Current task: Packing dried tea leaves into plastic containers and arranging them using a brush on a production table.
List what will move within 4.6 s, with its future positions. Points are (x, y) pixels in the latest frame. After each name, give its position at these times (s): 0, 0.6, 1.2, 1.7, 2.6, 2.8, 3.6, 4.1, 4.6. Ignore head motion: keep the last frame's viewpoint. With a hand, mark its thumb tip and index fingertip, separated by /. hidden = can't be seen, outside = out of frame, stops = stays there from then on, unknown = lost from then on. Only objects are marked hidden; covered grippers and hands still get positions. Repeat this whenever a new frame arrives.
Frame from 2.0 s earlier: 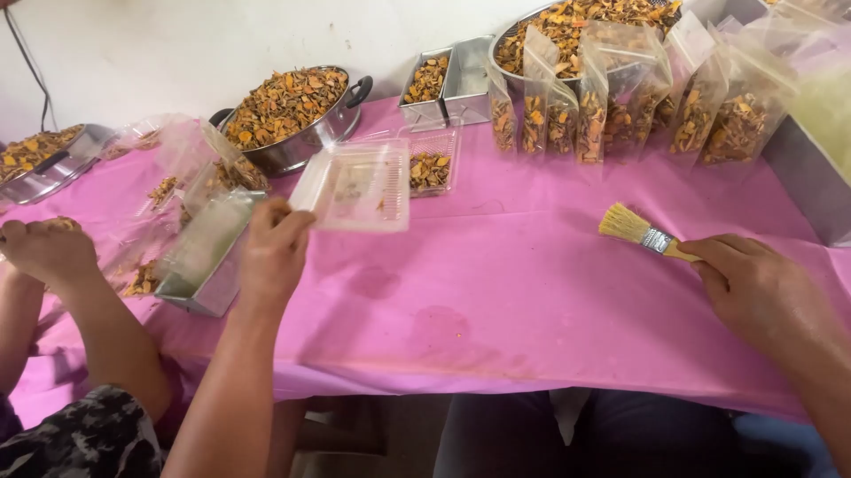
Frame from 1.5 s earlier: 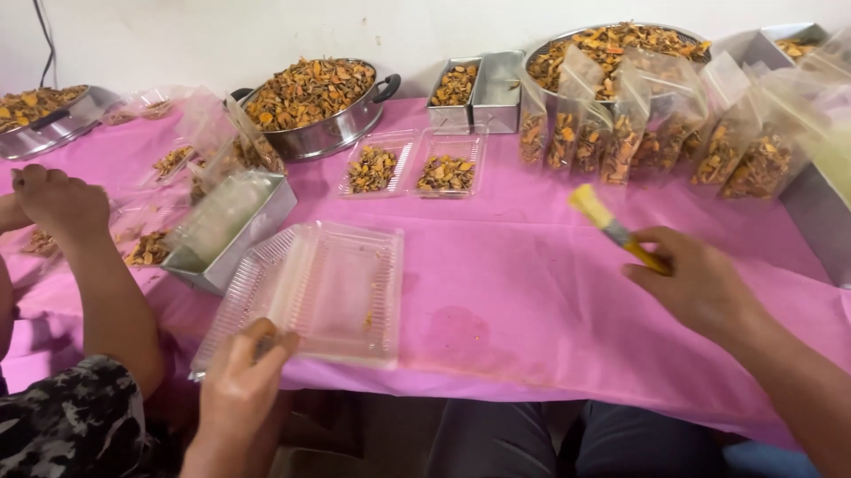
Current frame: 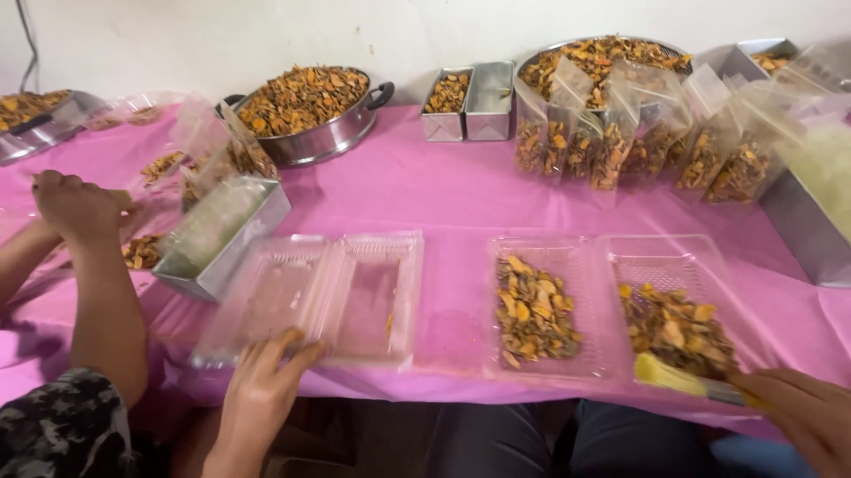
yellow-handled brush: (729, 392) (748, 399) (778, 353) (732, 238) (735, 259) (752, 300) (782, 298) (804, 272) (803, 279)
empty clear clamshell container: (323, 299) (369, 203) (359, 205) stops
left hand: (293, 355)/(321, 347) (353, 247)/(368, 241) (468, 249)/(508, 219) (488, 240)/(508, 233) (498, 239)/(508, 236) (500, 240)/(507, 244) (492, 234)/(502, 228) (645, 334)/(668, 333) (622, 314)/(652, 330)
right hand: (767, 406)/(734, 375) (778, 415)/(747, 385) (788, 381)/(768, 323) (756, 263)/(714, 243) (724, 262)/(708, 262) (744, 301)/(715, 296) (776, 296)/(745, 294) (806, 267)/(772, 259) (812, 273)/(776, 269)

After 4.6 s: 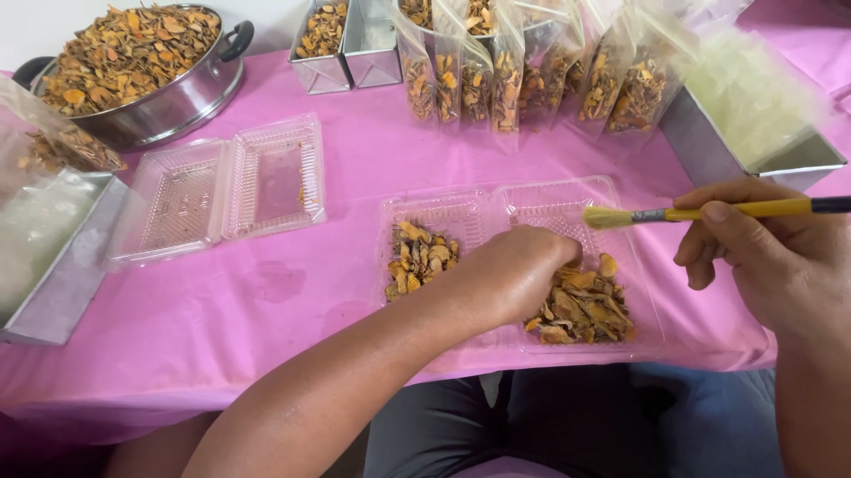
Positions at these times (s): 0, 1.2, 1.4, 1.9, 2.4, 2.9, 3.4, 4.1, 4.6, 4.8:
yellow-handled brush: (705, 212) (814, 251) (834, 264) (787, 286) (744, 286) (759, 282) (754, 291) (711, 302) (751, 267) (721, 291)
orange-brown dried tea slice: hidden hidden hidden hidden (561, 258) (538, 195) hidden hidden hidden hidden
brown dried tea slice: hidden hidden hidden hidden hidden hidden hidden (584, 252) (575, 237) (575, 228)
left hand: (532, 275)/(564, 286) (551, 203)/(540, 228) (544, 222)/(543, 239) (558, 274)/(551, 282) (553, 258)/(555, 262) (516, 184)/(527, 209) (555, 261)/(561, 283) (579, 261)/(578, 262) (569, 243)/(572, 235) (566, 234)/(572, 224)
right hand: (714, 205)/(679, 203) outside/(825, 242) outside/(850, 254) (822, 298)/(789, 270) (741, 288)/(723, 271) (789, 290)/(759, 272) (770, 295)/(745, 275) (712, 300)/(683, 287) (783, 279)/(745, 263) (744, 293)/(700, 278)

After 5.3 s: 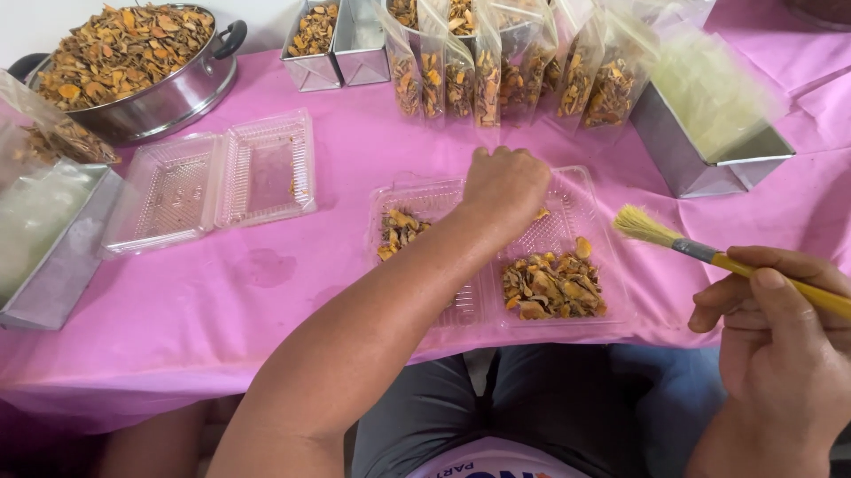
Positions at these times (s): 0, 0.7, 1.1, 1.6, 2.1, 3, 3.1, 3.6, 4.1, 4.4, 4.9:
yellow-handled brush: (734, 266) (742, 267) (710, 262) (681, 271) (746, 268) (750, 264) (748, 262) (738, 291) (663, 300) (687, 264) (698, 263)
round orange dried tea slice: (582, 247) (578, 244) (557, 234) (558, 227) hidden hidden hidden hidden hidden hidden hidden
large pale dried tea slice: hidden hidden hidden hidden hidden hidden hidden (564, 264) (543, 264) (543, 253) (557, 213)
left hand: (523, 194)/(525, 208) (558, 231)/(580, 247) (548, 225)/(556, 217) (549, 213)/(558, 195) (514, 191)/(516, 208) (521, 285)/(536, 278) (512, 269)/(544, 256) (524, 253)/(571, 240) (512, 260)/(564, 185) (529, 258)/(560, 153) (547, 219)/(573, 169)
right hand: (763, 274)/(734, 257) (775, 278)/(748, 260) (712, 262)/(696, 251) (709, 273)/(661, 258) (779, 284)/(749, 258) (792, 279)/(751, 254) (794, 278)/(751, 254) (786, 307)/(740, 279) (658, 295)/(634, 279) (707, 256)/(673, 258) (708, 261)/(679, 255)

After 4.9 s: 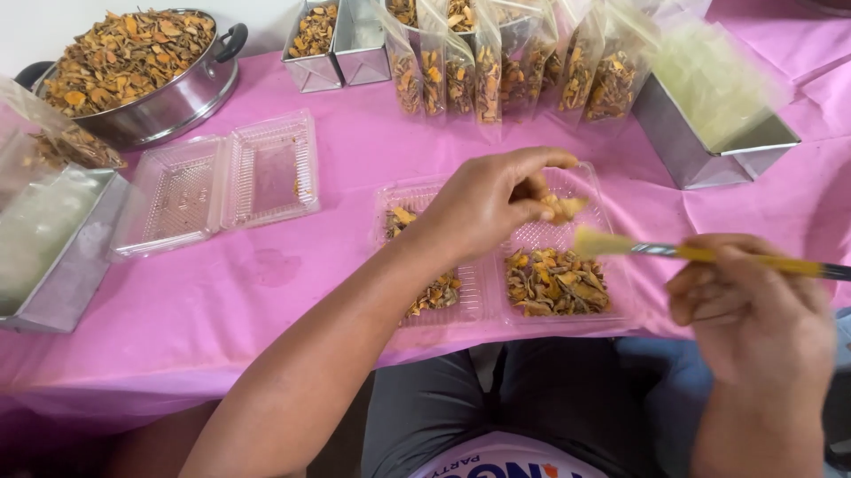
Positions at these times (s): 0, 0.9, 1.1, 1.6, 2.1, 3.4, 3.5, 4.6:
yellow-handled brush: (707, 255) (736, 257) (734, 257) (739, 260) (747, 258) (777, 258) (773, 260) (760, 266)
left hand: (553, 214)/(579, 162) (526, 215)/(534, 228) (529, 207)/(540, 226) (547, 218)/(546, 243) (556, 284)/(566, 261) (537, 179)/(543, 194) (538, 189)/(545, 200) (539, 255)/(597, 241)
right hand: (718, 252)/(688, 247) (761, 266)/(733, 250) (757, 267)/(730, 251) (766, 270)/(737, 250) (774, 269)/(742, 249) (823, 270)/(780, 248) (822, 272)/(779, 250) (795, 280)/(761, 254)

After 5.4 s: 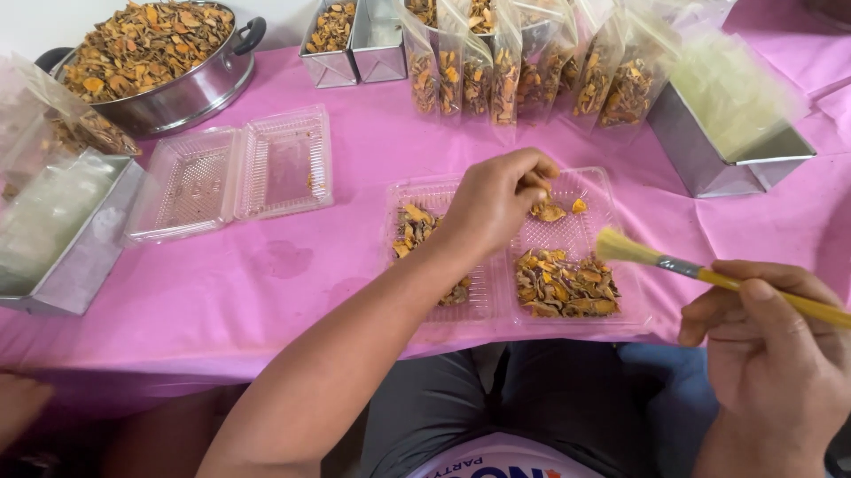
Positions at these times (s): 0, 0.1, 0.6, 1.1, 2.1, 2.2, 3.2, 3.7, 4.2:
yellow-handled brush: (725, 281) (730, 282) (748, 287) (730, 293) (732, 284) (739, 286) (736, 291) (694, 291) (731, 286)
small pale dried tea slice: hidden hidden hidden hidden hidden hidden (560, 269) (571, 254) hidden
left hand: (543, 192)/(557, 183) (538, 177)/(561, 174) (491, 245)/(513, 265) (505, 251)/(529, 273) (528, 180)/(545, 198) (529, 187)/(548, 204) (542, 269)/(554, 284) (562, 275)/(563, 262) (533, 193)/(539, 209)
right hand: (747, 287)/(718, 273) (752, 288)/(727, 272) (766, 293)/(742, 277) (744, 297)/(721, 280) (751, 290)/(725, 272) (759, 293)/(734, 273) (760, 303)/(734, 278) (719, 299)/(680, 282) (747, 292)/(723, 276)

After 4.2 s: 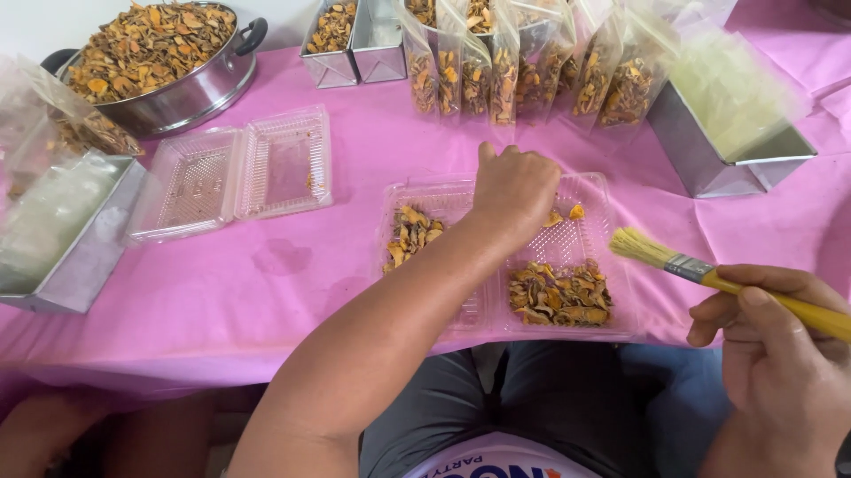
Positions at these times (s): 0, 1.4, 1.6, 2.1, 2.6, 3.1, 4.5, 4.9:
yellow-handled brush: (731, 285) (728, 293) (727, 294) (703, 299) (725, 281) (745, 283) (681, 306) (744, 286)
small dark dried tea slice: hidden hidden (562, 252) (557, 215) (578, 235) hidden hidden hidden
left hand: (533, 192)/(540, 208) (502, 269)/(525, 286) (560, 252)/(562, 265) (554, 221)/(561, 211) (576, 241)/(576, 226) (540, 212)/(528, 231) (566, 244)/(565, 238) (530, 178)/(541, 191)
right hand: (747, 291)/(723, 276) (747, 299)/(722, 279) (745, 303)/(720, 282) (709, 298)/(683, 279) (725, 283)/(705, 268) (755, 291)/(735, 272) (700, 309)/(663, 295) (764, 300)/(733, 275)

